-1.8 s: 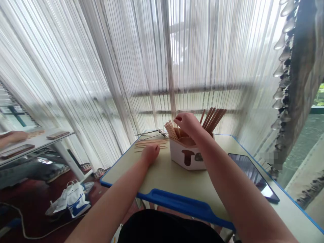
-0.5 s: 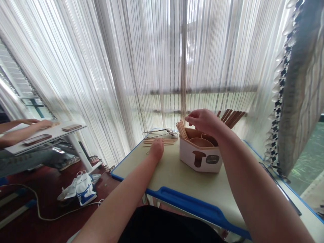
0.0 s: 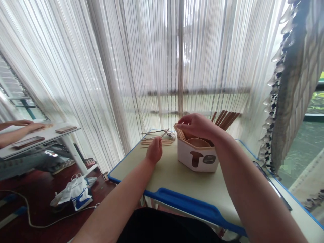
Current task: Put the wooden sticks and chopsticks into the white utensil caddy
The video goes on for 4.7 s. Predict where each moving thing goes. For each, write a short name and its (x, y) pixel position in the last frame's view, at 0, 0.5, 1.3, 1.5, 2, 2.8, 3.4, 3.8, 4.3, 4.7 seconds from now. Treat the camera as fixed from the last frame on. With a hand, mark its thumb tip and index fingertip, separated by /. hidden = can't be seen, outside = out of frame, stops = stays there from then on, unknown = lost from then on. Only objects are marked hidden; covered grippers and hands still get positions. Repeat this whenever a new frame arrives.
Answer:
light wooden stick: (162, 137) (169, 137) (191, 117) (200, 115) (192, 127) (177, 131) hidden hidden hidden hidden
light wooden stick: hidden hidden (152, 147) (152, 147) (152, 147) (156, 148) (150, 147) (153, 146) (163, 151) (161, 154)
left hand: (161, 141)/(162, 138) (165, 143)/(166, 139) (168, 146)/(166, 147) (166, 146)/(163, 143) (165, 147)/(163, 145) (163, 148)/(163, 148) (162, 145)/(164, 145) (164, 144)/(167, 141) (166, 149)/(165, 153) (171, 152)/(169, 155)
right hand: (178, 126)/(179, 127) (176, 134)/(176, 136) (201, 104)/(199, 108) (218, 97)/(215, 101) (192, 116)/(194, 119) (175, 123)/(178, 125) (174, 165)/(172, 157) (172, 163)/(172, 155) (173, 159)/(173, 160) (171, 157)/(172, 156)

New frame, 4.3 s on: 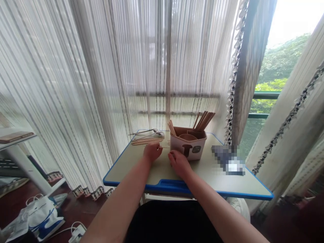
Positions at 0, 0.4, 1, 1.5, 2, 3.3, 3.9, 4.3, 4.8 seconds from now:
light wooden stick: (161, 147) (162, 150) (172, 145) (177, 119) (187, 112) (184, 124) hidden hidden hidden
left hand: (160, 147)/(158, 150) (164, 148)/(162, 151) (165, 147)/(161, 152) (166, 147)/(162, 152) (165, 147)/(161, 152) (164, 147)/(160, 152) (156, 145)/(155, 142) (155, 146)/(152, 142) (154, 146)/(149, 145)
right hand: (169, 154)/(168, 155) (168, 152)/(167, 151) (180, 146)/(181, 143) (184, 115)/(182, 119) (191, 98)/(188, 104) (175, 121)/(174, 123) (173, 125)/(172, 125) stops

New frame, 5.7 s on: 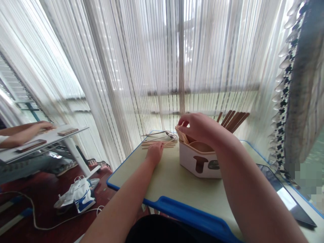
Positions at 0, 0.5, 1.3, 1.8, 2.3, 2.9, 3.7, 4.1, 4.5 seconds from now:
light wooden stick: (160, 146) (155, 134) (166, 136) (168, 139) (174, 131) (198, 126) (183, 135) hidden hidden
left hand: (163, 145)/(164, 144) (154, 141)/(155, 138) (161, 144)/(162, 142) (164, 145)/(165, 142) (167, 148)/(167, 148) (168, 148)/(167, 150) (165, 150)/(165, 148) stops
right hand: (180, 128)/(180, 127) (180, 126)/(180, 127) (178, 131)/(177, 129) (177, 132)/(178, 136) (178, 120)/(180, 122) (199, 105)/(201, 109) (180, 128)/(178, 127) stops

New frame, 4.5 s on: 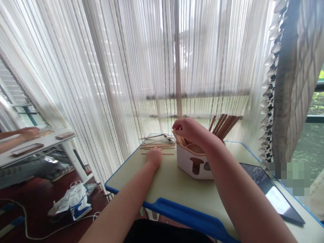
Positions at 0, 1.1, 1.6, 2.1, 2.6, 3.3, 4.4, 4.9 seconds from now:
light wooden stick: (157, 154) (160, 144) (167, 135) (200, 119) (189, 136) (185, 138) hidden hidden
right hand: (176, 131)/(173, 130) (168, 137)/(168, 139) (172, 120)/(172, 123) (212, 94)/(206, 102) (178, 127)/(179, 128) (175, 129)/(174, 129) (170, 133)/(168, 131) (171, 141)/(168, 128)

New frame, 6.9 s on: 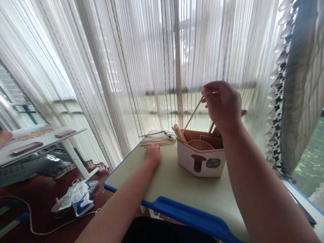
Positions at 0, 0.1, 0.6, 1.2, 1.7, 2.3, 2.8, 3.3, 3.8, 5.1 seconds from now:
light wooden stick: (193, 113) (197, 111) (208, 108) (193, 124) (181, 134) hidden hidden hidden hidden hidden
light wooden stick: hidden hidden hidden hidden (157, 146) (161, 150) (164, 157) (164, 158) (164, 143) (215, 106)
right hand: (206, 91)/(204, 88) (216, 86)/(213, 83) (244, 76)/(239, 73) (198, 107)/(196, 106) (181, 126)/(176, 126) (182, 119)/(175, 116) (180, 119)/(175, 116) (183, 117)/(178, 112) (177, 122)/(175, 118) (254, 75)/(247, 73)

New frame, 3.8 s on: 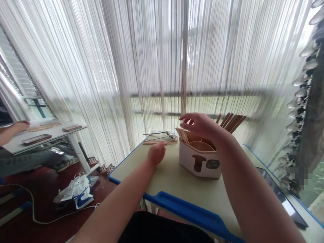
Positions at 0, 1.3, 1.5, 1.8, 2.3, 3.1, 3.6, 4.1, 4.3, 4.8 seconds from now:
light wooden stick: (167, 143) (218, 111) (210, 118) (194, 129) (191, 135) hidden hidden hidden hidden hidden
light wooden stick: hidden hidden hidden hidden hidden hidden (158, 146) (158, 146) (159, 149) (165, 137)
left hand: (163, 146)/(166, 145) (166, 145)/(165, 148) (166, 145)/(165, 148) (166, 146)/(165, 149) (166, 147)/(165, 151) (166, 148)/(165, 151) (160, 147)/(160, 142) (161, 148)/(162, 147) (162, 148)/(162, 149) (162, 142)/(164, 141)
right hand: (182, 123)/(180, 119) (255, 85)/(248, 83) (235, 90)/(230, 89) (196, 115)/(193, 115) (193, 128)/(188, 128) (188, 130)/(183, 130) (187, 126)/(183, 126) (180, 126)/(178, 127) (179, 121)/(177, 119) (175, 128)/(174, 126)

